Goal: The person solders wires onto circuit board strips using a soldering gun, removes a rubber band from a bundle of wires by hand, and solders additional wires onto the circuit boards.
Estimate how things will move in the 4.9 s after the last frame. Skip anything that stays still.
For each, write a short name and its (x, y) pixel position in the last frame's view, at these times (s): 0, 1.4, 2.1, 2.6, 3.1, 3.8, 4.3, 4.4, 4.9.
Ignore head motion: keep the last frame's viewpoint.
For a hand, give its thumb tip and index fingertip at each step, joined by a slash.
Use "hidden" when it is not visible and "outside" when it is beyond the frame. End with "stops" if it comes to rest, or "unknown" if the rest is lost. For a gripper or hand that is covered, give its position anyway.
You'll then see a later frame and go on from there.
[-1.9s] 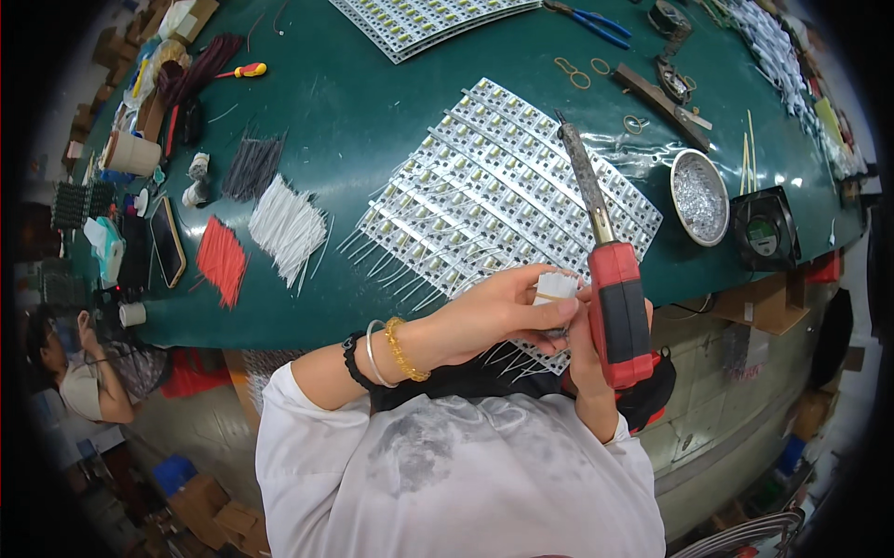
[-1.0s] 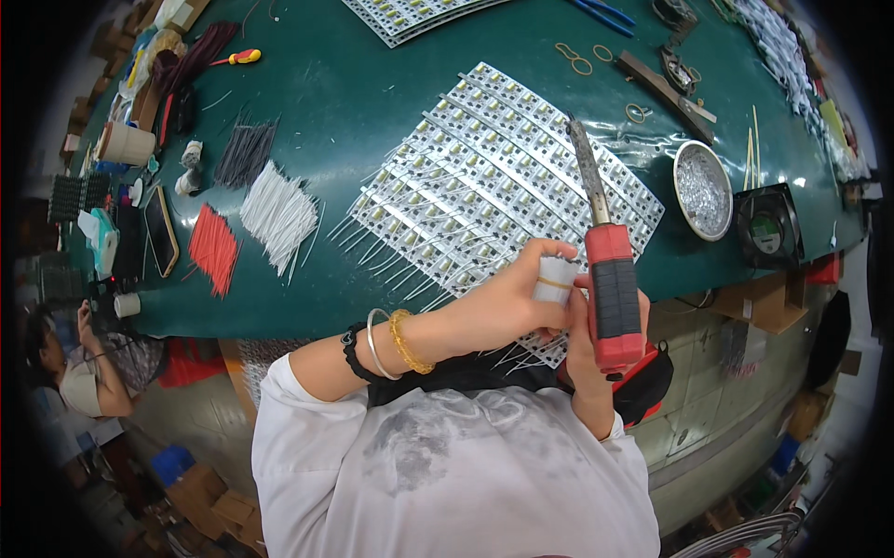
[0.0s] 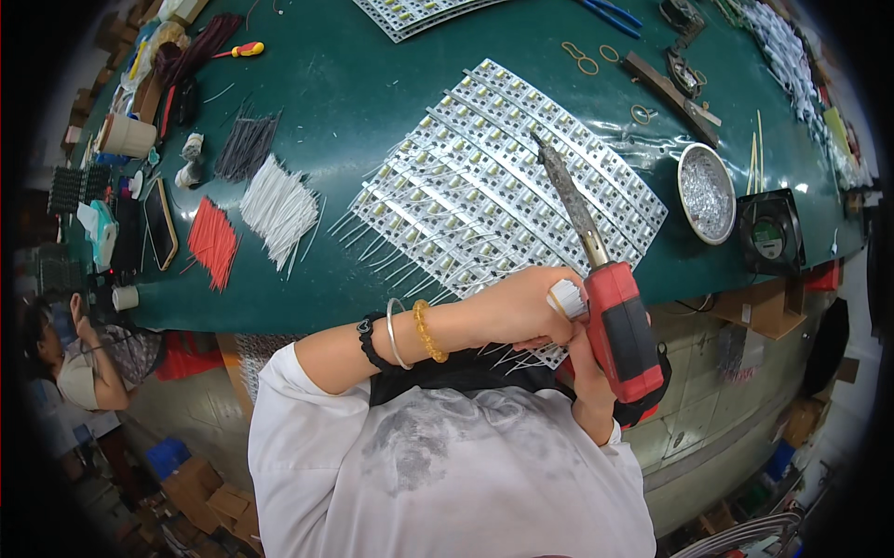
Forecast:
red soldering gun: (610, 287) (749, 178) (762, 261) (743, 285) (724, 310) (655, 314) (628, 310) (627, 307) (624, 302)
bundle of short white wires: (567, 299) (327, 66) (345, 82) (336, 77) stops
tan rubber band: (557, 303) (582, 101) stops
few short white wires: hidden hidden hidden hidden (341, 98) (488, 196) (483, 204) stops
left hand: (561, 339)/(578, 317) (329, 69)/(319, 63) (368, 108)/(335, 45) (332, 85)/(323, 87) (343, 96)/(339, 104) (489, 202)/(478, 202) (487, 209)/(475, 210) stops
right hand: (566, 323)/(598, 304) (710, 227)/(734, 181) (706, 295)/(738, 252) (683, 319)/(711, 278) (664, 336)/(687, 297) (631, 375)/(627, 313) (615, 376)/(610, 325) (613, 374)/(608, 328) (610, 380)/(602, 321)

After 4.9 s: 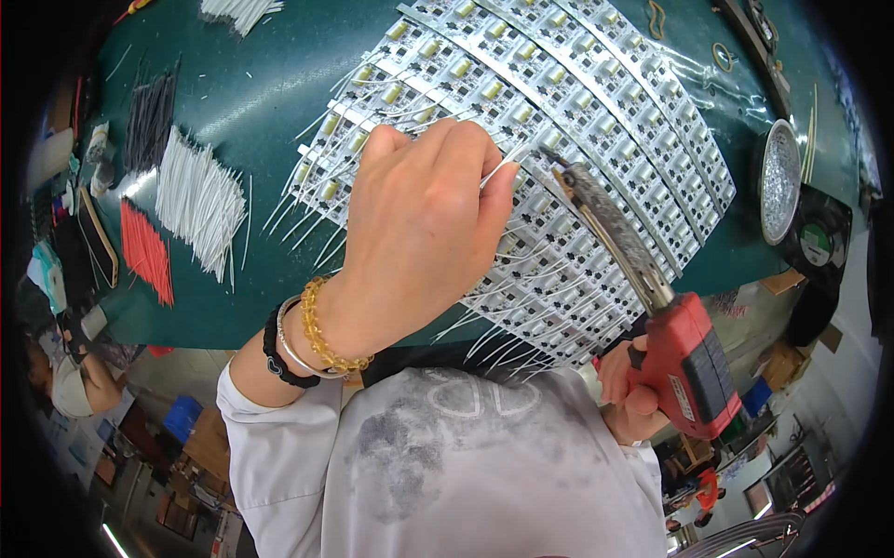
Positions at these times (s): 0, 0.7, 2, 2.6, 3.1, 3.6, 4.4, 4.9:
red soldering gun: (676, 325) (693, 332) (678, 336) (693, 346) (674, 336) (667, 333) (701, 346) (674, 347)
few short white wires: (500, 166) (522, 146) (508, 166) (551, 174) (539, 174) (537, 173) (526, 170) (555, 174)
left hand: (504, 174)/(485, 179) (493, 161)/(487, 156) (517, 170)/(497, 170) (536, 185)/(523, 186) (533, 185)/(509, 200) (532, 188)/(505, 207) (503, 181)/(495, 184) (538, 186)/(521, 194)
right hand: (644, 431)/(642, 333) (658, 418)/(657, 324) (643, 423)/(645, 331) (652, 434)/(651, 341) (636, 428)/(643, 346) (640, 417)/(640, 334) (663, 420)/(659, 330) (631, 426)/(631, 379)

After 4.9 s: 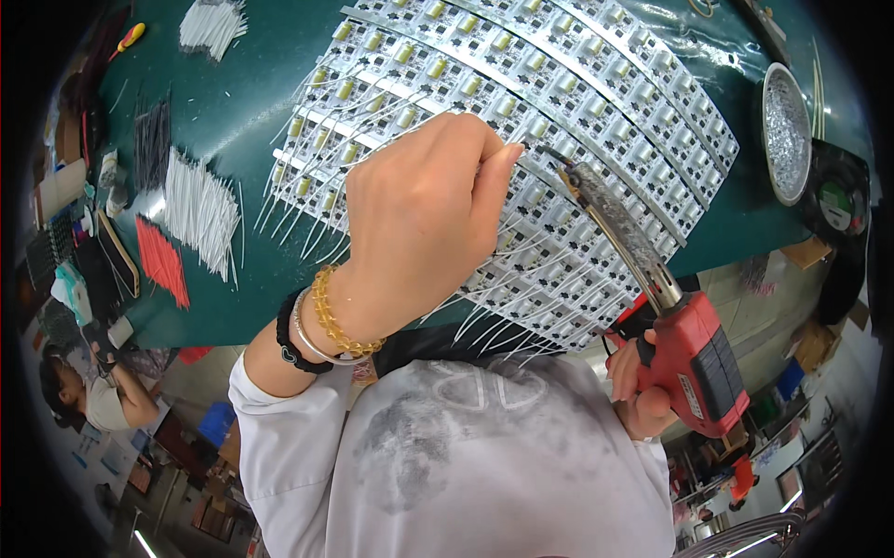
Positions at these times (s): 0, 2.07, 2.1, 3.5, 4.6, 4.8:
red soldering gun: (683, 325) (703, 341) (703, 340) (700, 340) (692, 345) (689, 339)
few short white wires: (518, 144) (552, 166) (548, 165) stops
left hand: (504, 158)/(483, 168) (525, 171)/(506, 182) (526, 174)/(507, 185) (532, 179)/(517, 182) (538, 178)/(526, 190) (533, 177)/(524, 188)
right hand: (638, 414)/(637, 362) (647, 441)/(653, 333) (648, 441)/(655, 333) (656, 438)/(655, 333) (643, 420)/(638, 382) (649, 436)/(649, 349)

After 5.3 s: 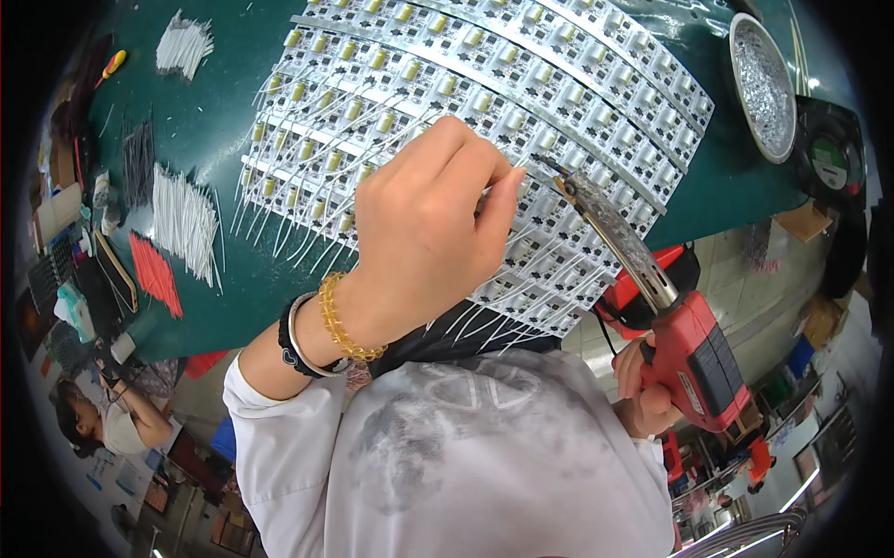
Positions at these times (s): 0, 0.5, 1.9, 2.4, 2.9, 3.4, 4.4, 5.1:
red soldering gun: (680, 322) (681, 326) (673, 325) (700, 307) (703, 290) (704, 302) (706, 347) (690, 344)
few short white wires: hidden hidden hidden hidden hidden (211, 60) (523, 194) (528, 200)
left hand: (502, 172)/(492, 179) (502, 173)/(492, 179) (518, 169)/(508, 175) (476, 159)/(469, 157) (201, 54)/(196, 60) (213, 68)/(214, 67) (503, 198)/(505, 199) (514, 204)/(511, 205)
right hand: (635, 385)/(638, 372) (643, 404)/(649, 335) (639, 387)/(639, 360) (666, 388)/(667, 303) (678, 360)/(677, 284) (676, 376)/(674, 292) (658, 432)/(659, 339) (640, 402)/(648, 376)

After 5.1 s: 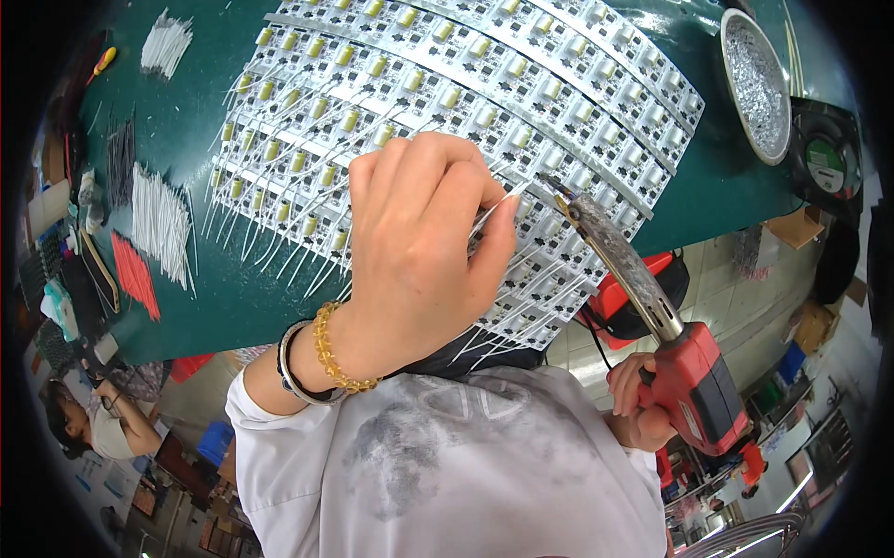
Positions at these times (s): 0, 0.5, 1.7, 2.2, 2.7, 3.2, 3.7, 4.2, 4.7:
red soldering gun: (683, 352) (690, 345) (699, 347) (688, 343) (678, 339) (699, 350) (705, 361) (686, 349) (695, 359)
few short white wires: (506, 197) (507, 193) (538, 187) (529, 190) (524, 188) (502, 203) (554, 194) stops
left hand: (490, 202)/(487, 202) (491, 200)/(485, 200) (512, 196)/(505, 204) (520, 199)/(504, 219) (523, 195)/(508, 214) (485, 219)/(481, 219) (542, 208)/(528, 220) stops
right hand: (631, 414)/(638, 385) (654, 444)/(636, 347) (668, 432)/(651, 333) (656, 438)/(640, 348) (661, 376)/(639, 376) (663, 439)/(659, 340) (664, 448)/(656, 354) (653, 439)/(640, 364) (652, 450)/(653, 344)

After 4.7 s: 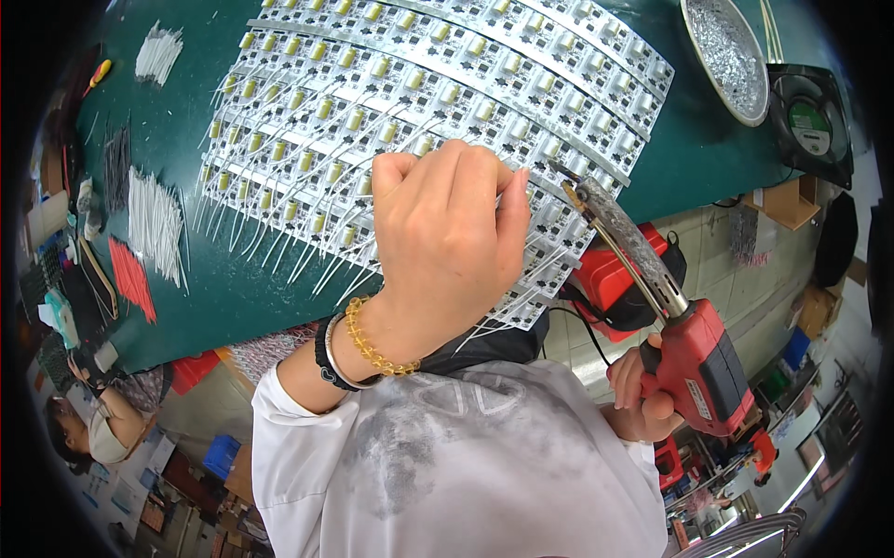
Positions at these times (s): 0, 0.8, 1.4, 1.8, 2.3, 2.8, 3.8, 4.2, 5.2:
red soldering gun: (690, 332) (673, 330) (692, 328) (712, 342) (690, 338) (695, 346) (715, 316) (702, 286) (700, 346)
few short white wires: (521, 167) (532, 170) (535, 167) (520, 180) (545, 195) (547, 195) hidden hidden hidden
left hand: (514, 177)/(504, 194) (522, 180)/(514, 198) (524, 175)/(514, 195) (485, 207)/(488, 199) (517, 203)/(523, 205) (518, 204)/(522, 207) (453, 187)/(445, 165) (174, 71)/(166, 72) (543, 205)/(548, 207)
right hand: (652, 431)/(646, 321) (658, 410)/(641, 343) (659, 420)/(652, 318) (675, 429)/(665, 331) (657, 440)/(644, 353) (668, 439)/(647, 387) (681, 389)/(674, 310) (680, 355)/(666, 279) (677, 424)/(665, 333)

